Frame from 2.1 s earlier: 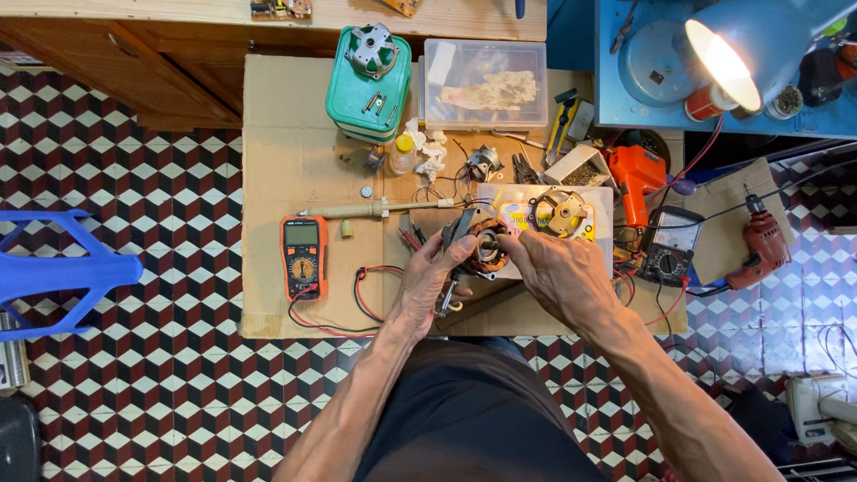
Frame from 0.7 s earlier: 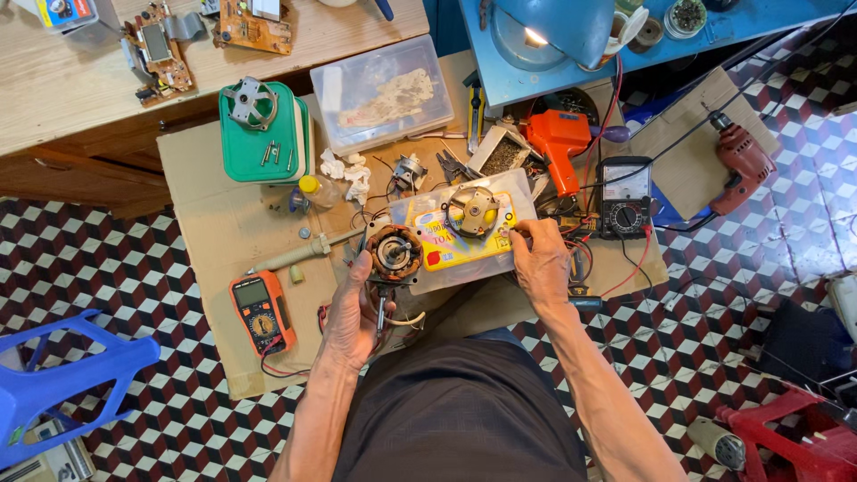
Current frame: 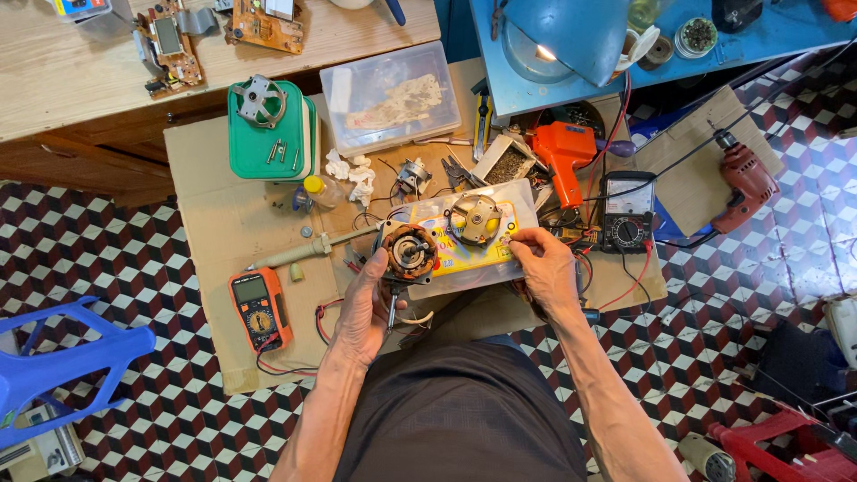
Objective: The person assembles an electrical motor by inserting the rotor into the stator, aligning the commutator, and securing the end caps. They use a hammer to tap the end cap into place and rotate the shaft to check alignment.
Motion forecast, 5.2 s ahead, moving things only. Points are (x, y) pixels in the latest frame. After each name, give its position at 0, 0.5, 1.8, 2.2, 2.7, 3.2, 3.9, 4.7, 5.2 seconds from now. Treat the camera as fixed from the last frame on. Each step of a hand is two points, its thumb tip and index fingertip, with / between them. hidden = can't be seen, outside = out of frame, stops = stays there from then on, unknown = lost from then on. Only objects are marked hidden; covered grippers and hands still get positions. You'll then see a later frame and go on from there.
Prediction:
electric motor with copper windings and rotor shaft: (408, 253) (392, 252) (375, 258) (378, 259) (377, 260) (382, 256) (397, 260) (419, 260) (419, 256)
left hand: (377, 258)/(393, 253) (358, 258)/(378, 246) (340, 263)/(371, 248) (344, 265)/(374, 253) (344, 264)/(374, 252) (348, 264)/(376, 248) (364, 266)/(390, 254) (401, 264)/(410, 249) (415, 271)/(400, 239)
right hand: (512, 243)/(512, 238) (524, 241)/(522, 234) (509, 251)/(514, 243) (509, 230)/(514, 219) (525, 222)/(523, 215) (518, 220)/(513, 216) (511, 248)/(516, 240) (470, 266)/(467, 254) (472, 274)/(469, 255)

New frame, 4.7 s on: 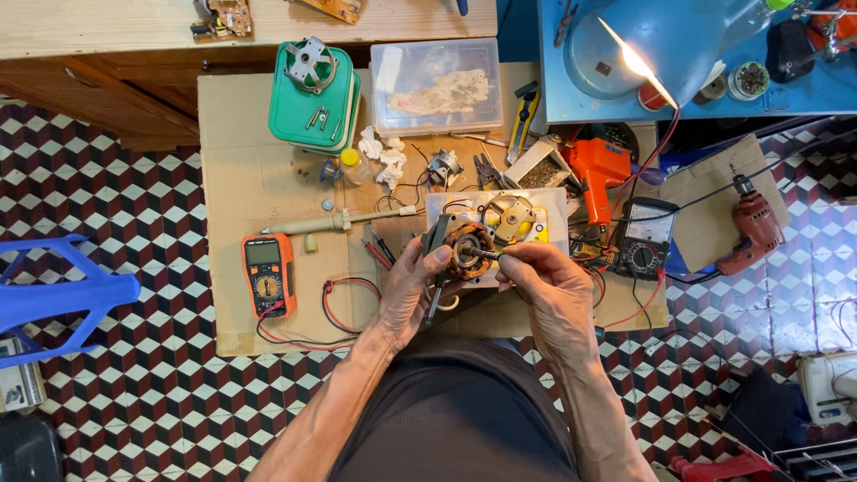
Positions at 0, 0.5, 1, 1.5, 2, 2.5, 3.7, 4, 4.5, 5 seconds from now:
electric motor with copper windings and rotor shaft: (458, 249) (458, 245) (452, 246) (458, 256) (459, 260) (478, 271) (478, 264) (472, 265) (472, 260) (449, 251)
left hand: (443, 250)/(448, 237) (456, 258)/(437, 225) (465, 269)/(430, 222) (409, 238)/(416, 225) (420, 238)/(448, 229) (443, 239)/(466, 243) (439, 240)/(465, 236) (434, 237)/(458, 240) (434, 234)/(453, 234) (410, 233)/(429, 229)
right hand: (512, 264)/(509, 251) (514, 271)/(514, 252) (518, 273)/(514, 259) (513, 276)/(516, 257) (507, 284)/(510, 262) (539, 291)/(534, 275) (531, 296)/(533, 276) (537, 291)/(530, 277) (547, 285)/(539, 271) (549, 250)/(551, 246)

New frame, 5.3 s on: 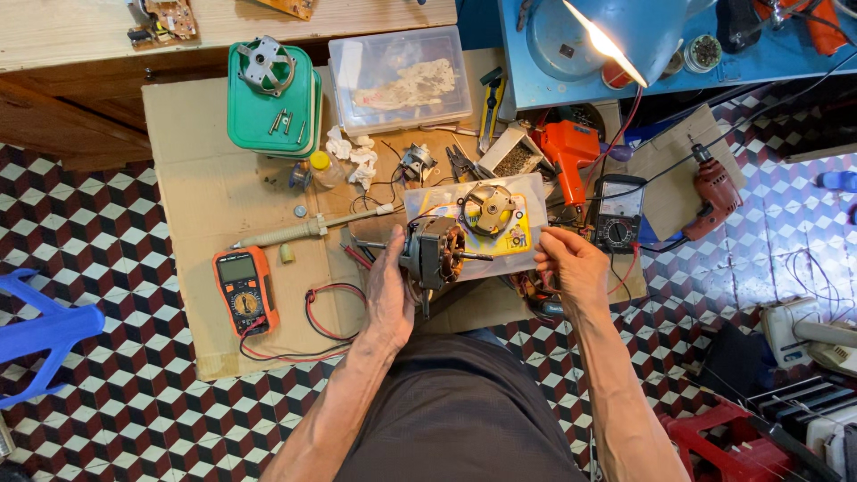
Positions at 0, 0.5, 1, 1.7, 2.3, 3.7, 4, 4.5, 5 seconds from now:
electric motor with copper windings and rotor shaft: (433, 250) (440, 252) (439, 253) (451, 258) (454, 263) (463, 268) stops
left hand: (395, 238)/(410, 232) (402, 236)/(419, 232) (402, 238)/(418, 231) (416, 235)/(433, 240) (420, 237)/(441, 244) (432, 240)/(445, 240) stops
right hand: (544, 236)/(542, 228) (512, 258)/(504, 245) (507, 268)/(502, 257) (517, 270)/(506, 262) (494, 282)/(489, 263) (510, 292)/(508, 273) (509, 287)/(508, 275) (509, 288)/(511, 273) (503, 288)/(503, 274)

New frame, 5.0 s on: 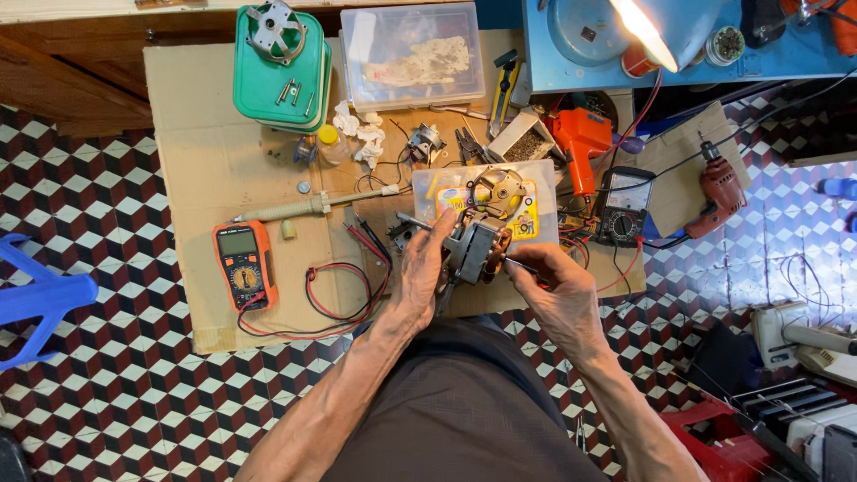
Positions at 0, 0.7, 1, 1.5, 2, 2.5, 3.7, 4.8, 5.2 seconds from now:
electric motor with copper windings and rotor shaft: (475, 250) (423, 257) (422, 255) (416, 250) (409, 247) (419, 249) (430, 242) (431, 245) (438, 246)
left hand: (448, 218)/(460, 226) (395, 235)/(411, 233) (393, 234)/(409, 231) (387, 228)/(410, 236) (380, 225)/(402, 232) (389, 226)/(413, 235) (397, 225)/(416, 226) (402, 219)/(423, 231) (409, 220)/(430, 233)
right hand: (514, 273)/(514, 258) (544, 245)/(541, 240) (535, 228)/(535, 222) (528, 211)/(531, 200) (539, 222)/(539, 220) (520, 234)/(524, 230) (521, 226)/(527, 225) (527, 270)/(527, 254) (533, 260)/(537, 248)

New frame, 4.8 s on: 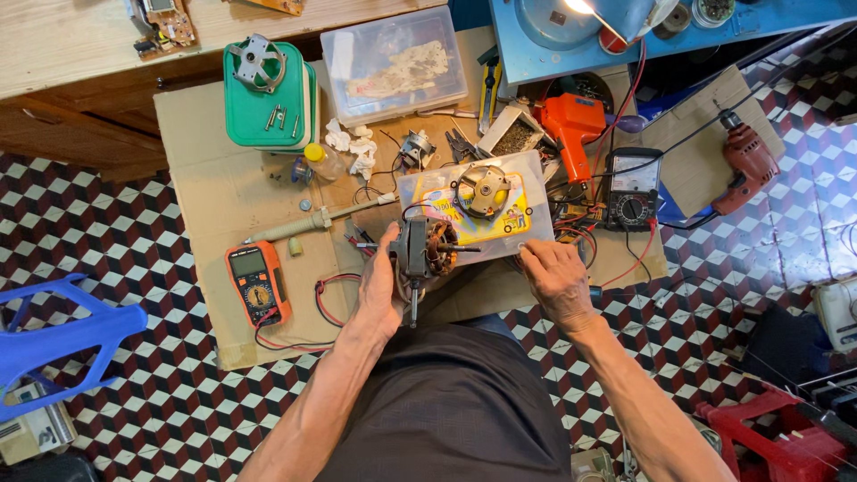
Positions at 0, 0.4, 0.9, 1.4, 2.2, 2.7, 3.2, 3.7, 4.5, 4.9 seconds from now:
electric motor with copper windings and rotor shaft: (423, 249) (429, 249) (440, 247) (437, 251) (448, 255) (453, 258) (412, 256) (395, 238) (409, 233) (416, 232)
round metal motor end cap: (481, 190) (481, 190) (481, 190) (481, 190) (481, 190) (481, 190) (481, 190) (474, 201) (522, 223) (510, 227)
left hand: (391, 228)/(414, 236) (396, 228)/(420, 238) (405, 232)/(432, 234) (403, 233)/(430, 235) (412, 234)/(432, 233) (415, 235)/(433, 233) (376, 242)/(400, 244) (357, 230)/(380, 224) (372, 218)/(397, 214) (380, 219)/(402, 212)
right hand: (526, 264)/(522, 248) (528, 253)/(529, 241) (500, 261)/(502, 253) (504, 264)/(504, 257) (487, 275)/(485, 255) (493, 274)/(494, 258) (493, 237)/(516, 194) (468, 226)/(492, 168) (565, 223)/(522, 204) (551, 229)/(511, 212)

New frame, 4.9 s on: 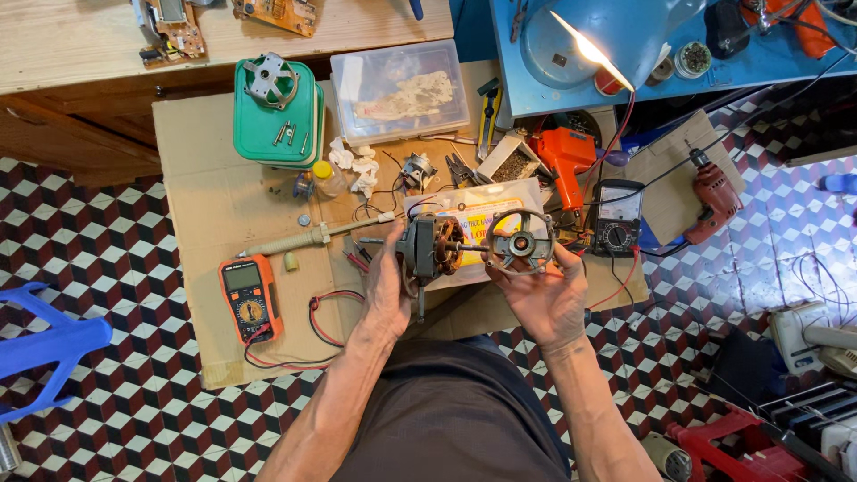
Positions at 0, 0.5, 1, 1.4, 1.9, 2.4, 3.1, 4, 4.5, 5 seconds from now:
electric motor with copper windings and rotor shaft: (428, 246) (429, 247) (424, 249) (416, 251) (416, 254) (428, 254) (435, 255) (464, 249) (505, 250) (511, 283)
round metal motor end cap: (521, 244) (486, 246) (473, 244) (450, 247) (448, 250) (454, 256) (461, 256) (483, 268) (533, 261) (534, 291)
left hand: (396, 232)/(414, 227) (392, 229)/(414, 230) (392, 229)/(415, 233) (388, 237)/(415, 237) (383, 235)/(407, 233) (388, 232)/(412, 224) (403, 224)/(422, 229) (491, 313)/(411, 193) (541, 295)/(478, 209) (542, 316)/(479, 256)
right hand: (562, 245)/(522, 229) (496, 265)/(502, 230) (465, 272)/(497, 224) (428, 275)/(483, 221) (443, 282)/(472, 232) (452, 276)/(464, 241) (454, 271)/(459, 238) (493, 276)/(479, 242) (592, 264)/(539, 233) (553, 228)/(517, 246)

